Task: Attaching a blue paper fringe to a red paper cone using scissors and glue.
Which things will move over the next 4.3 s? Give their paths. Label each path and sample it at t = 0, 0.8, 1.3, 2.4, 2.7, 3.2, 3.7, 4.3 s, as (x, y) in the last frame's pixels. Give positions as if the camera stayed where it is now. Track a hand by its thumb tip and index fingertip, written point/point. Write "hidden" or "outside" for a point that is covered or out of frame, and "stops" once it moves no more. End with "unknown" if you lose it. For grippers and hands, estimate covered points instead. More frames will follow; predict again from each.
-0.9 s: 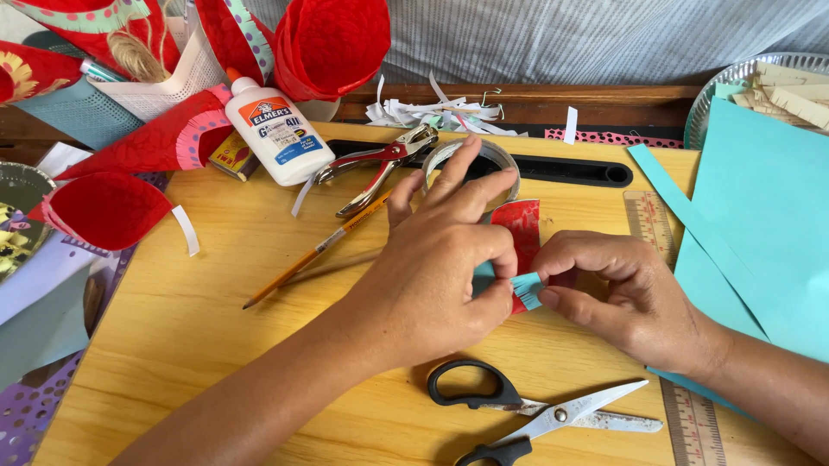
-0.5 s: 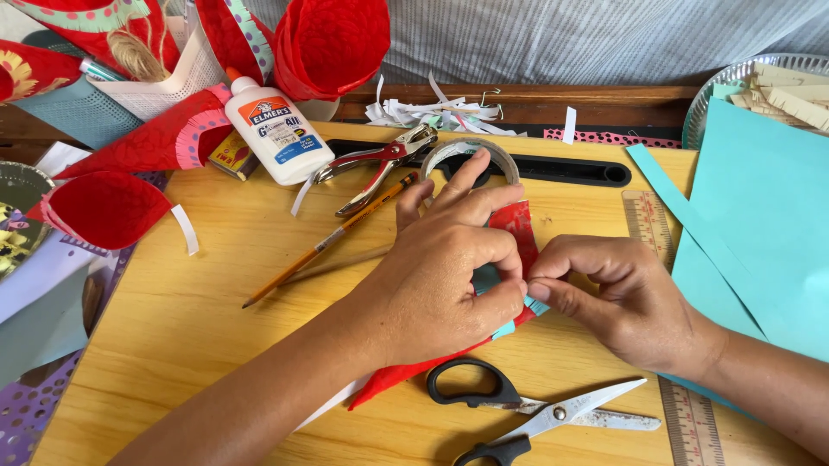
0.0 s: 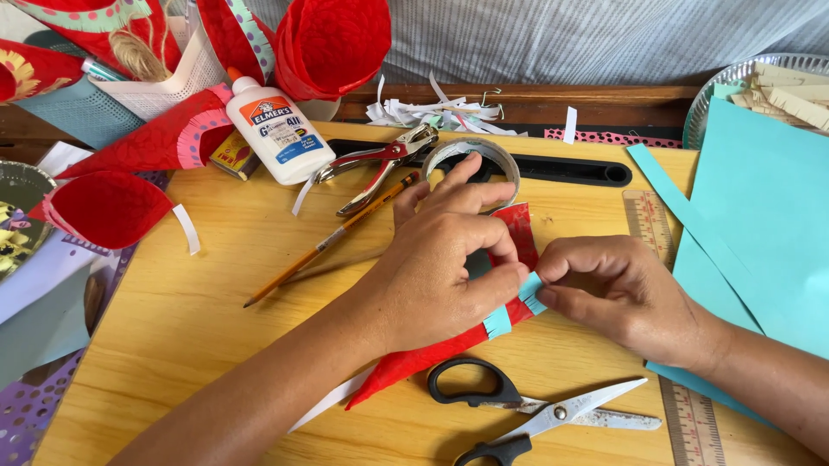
red paper cone with blue fringe: (477, 318) (475, 316) (466, 311) (480, 243) (496, 237) (492, 225) (526, 258) (532, 257)
left hand: (518, 277)/(505, 287) (526, 253)/(517, 261) (523, 250)/(510, 256) (498, 192)/(471, 131) (514, 206)/(476, 138) (514, 198)/(474, 133) (533, 216)/(501, 151) (530, 232)/(505, 156)
right hand: (541, 291)/(535, 305) (555, 276)/(538, 292) (545, 265)/(534, 276) (517, 294)/(556, 152) (518, 277)/(523, 233) (524, 272)/(525, 250) (573, 190)/(501, 180) (547, 222)/(524, 172)

